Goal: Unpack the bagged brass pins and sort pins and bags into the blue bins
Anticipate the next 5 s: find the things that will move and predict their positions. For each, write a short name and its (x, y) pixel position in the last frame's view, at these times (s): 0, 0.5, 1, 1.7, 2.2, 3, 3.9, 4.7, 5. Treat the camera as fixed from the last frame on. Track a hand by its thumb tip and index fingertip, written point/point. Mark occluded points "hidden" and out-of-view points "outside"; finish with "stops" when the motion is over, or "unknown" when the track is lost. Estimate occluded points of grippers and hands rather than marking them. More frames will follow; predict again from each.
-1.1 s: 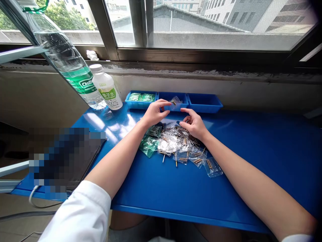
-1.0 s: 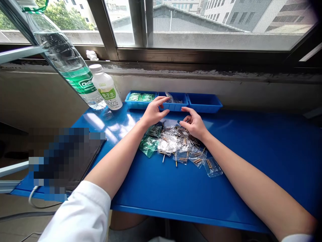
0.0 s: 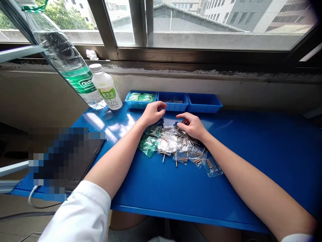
small clear bag of brass pins: hidden (173, 129) (174, 122) (175, 99) hidden hidden hidden hidden hidden
small clear bag of brass pins: hidden hidden hidden hidden hidden hidden (185, 132) (183, 119) (178, 122)
left hand: (164, 110)/(167, 107) (165, 117)/(168, 115) (166, 117)/(170, 116) (170, 113)/(174, 101) (167, 110)/(163, 90) (156, 111)/(159, 110) (157, 113)/(159, 113) (161, 113)/(162, 112) (174, 123)/(179, 121)
right hand: (176, 124)/(175, 117) (173, 132)/(172, 129) (177, 122)/(179, 119) (184, 112)/(185, 109) (183, 113)/(184, 110) (188, 110)/(184, 112) (185, 134)/(183, 128) (180, 121)/(181, 117) (178, 125)/(179, 115)

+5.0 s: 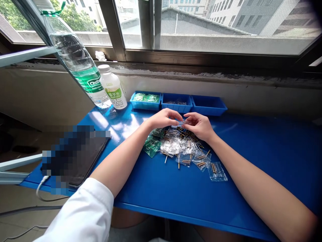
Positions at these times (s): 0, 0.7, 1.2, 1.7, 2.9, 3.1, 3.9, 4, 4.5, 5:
small clear bag of brass pins: (182, 123) (182, 114) hidden hidden hidden hidden hidden hidden hidden hidden
left hand: (178, 124)/(183, 122) (178, 116)/(180, 112) (168, 109)/(166, 96) (163, 113)/(165, 109) (165, 115)/(166, 112) stops
right hand: (182, 127)/(183, 116) (186, 119)/(188, 112) (188, 117)/(189, 112) (188, 117)/(188, 118) (192, 137)/(194, 131) (191, 129)/(191, 127) (194, 112)/(189, 99) (195, 112)/(190, 101) (190, 117)/(188, 114) (186, 123)/(184, 122)

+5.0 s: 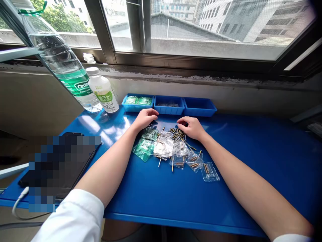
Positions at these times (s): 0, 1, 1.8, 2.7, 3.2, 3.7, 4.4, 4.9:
small clear bag of brass pins: hidden (166, 136) (162, 108) hidden hidden hidden hidden hidden
small clear bag of brass pins: hidden hidden hidden hidden hidden hidden (167, 144) (173, 134)
left hand: (157, 117)/(159, 116) (164, 139)/(164, 133) (160, 108)/(160, 106) (157, 112)/(158, 112) (157, 116)/(158, 116) stops
right hand: (179, 125)/(177, 124) (179, 125)/(177, 125) (178, 125)/(176, 125) (179, 125)/(177, 125) (179, 124)/(176, 125) (179, 127)/(177, 128) (166, 152)/(167, 143) (173, 129)/(171, 129)

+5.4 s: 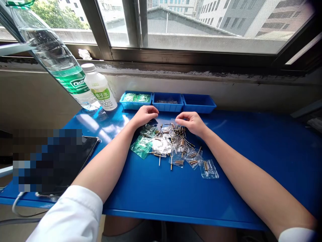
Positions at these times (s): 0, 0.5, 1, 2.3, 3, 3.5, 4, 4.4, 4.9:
small clear bag of brass pins: (176, 126) (175, 120) (162, 98) hidden hidden hidden hidden hidden hidden
small clear bag of brass pins: hidden hidden hidden (168, 131) (169, 130) (172, 121) (173, 115) (152, 89) hidden
left hand: (158, 115)/(159, 115) (171, 124)/(174, 123) (162, 110)/(161, 99) (158, 114)/(159, 114) (160, 115)/(160, 115) (167, 122)/(170, 122) (167, 115)/(170, 112) (160, 106)/(155, 89) (156, 110)/(156, 98)
right hand: (175, 121)/(175, 122) (177, 116)/(177, 116) (179, 114)/(178, 117) (171, 130)/(170, 128) (171, 129)/(171, 129) (175, 118)/(177, 119) stops

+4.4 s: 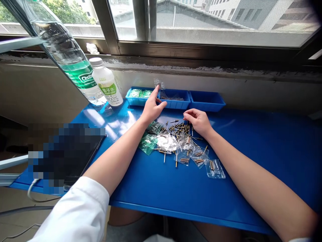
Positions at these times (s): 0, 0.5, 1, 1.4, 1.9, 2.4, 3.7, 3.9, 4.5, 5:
small green-tinted plastic bag: hidden hidden hidden hidden hidden (153, 127) (155, 121) (156, 118) (143, 89) (134, 91)
left hand: (167, 102)/(161, 85) (161, 106)/(162, 94) (160, 108)/(162, 94) (163, 107)/(164, 91) (167, 107)/(165, 93) (165, 114)/(165, 113) (155, 127)/(156, 121) (158, 120)/(158, 117) (139, 86)/(137, 86) (133, 94)/(134, 91)

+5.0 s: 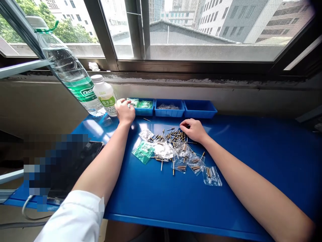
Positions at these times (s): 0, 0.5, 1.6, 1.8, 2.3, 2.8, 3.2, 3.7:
loose brass pin: (147, 120) (147, 120) (147, 120) (148, 120) (150, 121) (159, 104) (157, 107) hidden
left hand: (131, 105)/(132, 102) (137, 107)/(139, 108) (143, 118)/(147, 115) (144, 117)/(147, 116) (147, 120)/(149, 121) (156, 106)/(157, 106) (155, 108)/(157, 107) (158, 115)/(162, 115)

